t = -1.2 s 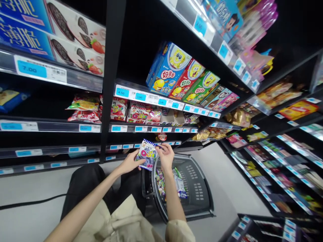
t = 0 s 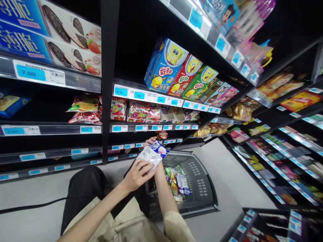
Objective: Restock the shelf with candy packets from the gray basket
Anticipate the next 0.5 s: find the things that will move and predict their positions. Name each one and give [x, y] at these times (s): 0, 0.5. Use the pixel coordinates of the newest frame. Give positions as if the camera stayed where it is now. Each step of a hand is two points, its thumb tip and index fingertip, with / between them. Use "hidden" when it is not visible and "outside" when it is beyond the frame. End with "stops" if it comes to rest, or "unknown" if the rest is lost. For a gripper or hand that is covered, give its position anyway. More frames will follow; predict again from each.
blue blueberry QQ candy packet: [153, 155] [142, 158]
left hand: [148, 173]/[156, 172] [139, 165]/[138, 161]
right hand: [154, 138]/[151, 136] [143, 165]/[151, 150]

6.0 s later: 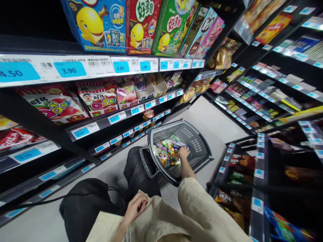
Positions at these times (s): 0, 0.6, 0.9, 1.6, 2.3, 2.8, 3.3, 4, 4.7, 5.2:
blue blueberry QQ candy packet: [180, 146] [175, 139] [168, 134] [128, 170] [134, 164] [146, 161] [146, 164] [136, 157] [135, 161] [137, 161]
left hand: [145, 200]/[148, 204] [145, 200]/[148, 204] [145, 200]/[147, 201] [122, 181]/[123, 178] [128, 177]/[129, 178] [137, 174]/[139, 172] [140, 173]/[142, 173] [133, 172]/[135, 173] [138, 178]/[143, 175] [143, 181]/[149, 175]
right hand: [181, 149]/[180, 149] [177, 138]/[176, 136] [169, 131]/[168, 130] [121, 156]/[120, 154] [130, 147]/[129, 145] [155, 140]/[143, 144] [143, 165]/[139, 160] [140, 154]/[137, 154] [139, 156]/[133, 152] unknown

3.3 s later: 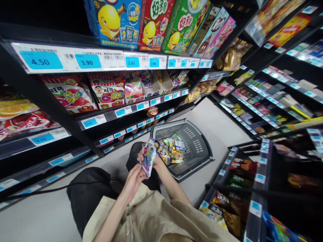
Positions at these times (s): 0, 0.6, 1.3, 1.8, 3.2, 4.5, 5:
blue blueberry QQ candy packet: [148, 157] [139, 150] [138, 154] [139, 154] [126, 160] [162, 80] [151, 84]
left hand: [142, 165]/[144, 166] [135, 164]/[137, 165] [140, 169]/[145, 167] [144, 173]/[151, 168] [126, 172]/[125, 164] [140, 179]/[144, 169] [139, 179]/[141, 168]
right hand: [146, 157]/[142, 154] [143, 148]/[140, 148] [142, 149]/[136, 146] unknown

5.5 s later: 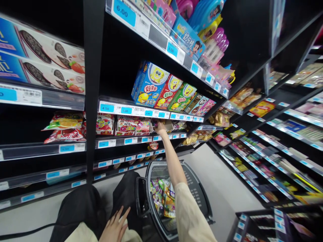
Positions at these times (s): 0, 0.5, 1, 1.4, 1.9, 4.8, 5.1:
left hand: [124, 224]/[129, 209] [120, 222]/[123, 207] [120, 224]/[124, 208] [119, 223]/[122, 207] [119, 224]/[123, 207] [143, 235]/[143, 231] [141, 236]/[142, 231]

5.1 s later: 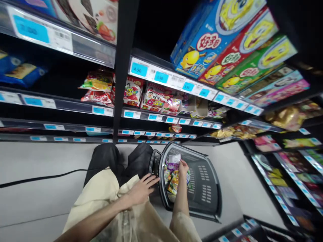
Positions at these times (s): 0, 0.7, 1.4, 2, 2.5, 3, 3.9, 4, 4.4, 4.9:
purple grape QQ candy packet: hidden [150, 165] [142, 157] [178, 164] [188, 191] [192, 192] [220, 170] [232, 154] [230, 116] hidden
left hand: [150, 196]/[152, 193] [141, 164]/[151, 159] [141, 170]/[138, 154] [173, 172]/[179, 162] [210, 129]/[215, 126] [215, 123]/[220, 117] [215, 124]/[222, 121] [215, 124]/[221, 122] [215, 124]/[218, 125] [216, 123]/[218, 124]

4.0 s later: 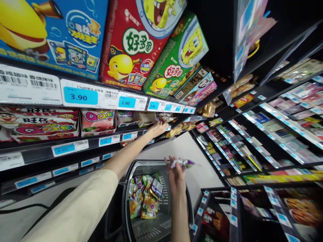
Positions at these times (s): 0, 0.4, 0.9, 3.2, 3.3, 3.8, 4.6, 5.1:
purple grape QQ candy packet: [181, 163] [172, 120] hidden hidden hidden hidden hidden hidden
gray shopping basket: [156, 203] [156, 203] [156, 203] [156, 203] [156, 203] [156, 203] [164, 202] [159, 205]
left hand: [162, 129]/[167, 125] [163, 129]/[166, 128] [164, 128]/[166, 128] [161, 134]/[166, 131] [162, 132]/[167, 130] [144, 187]/[146, 187] outside/[134, 215] outside/[127, 224]
right hand: [175, 162]/[177, 159] [165, 122]/[169, 118] [162, 115]/[165, 113] [160, 119]/[163, 117] [160, 118]/[163, 118] [132, 228]/[137, 208] [136, 235]/[141, 221] [136, 237]/[141, 223]

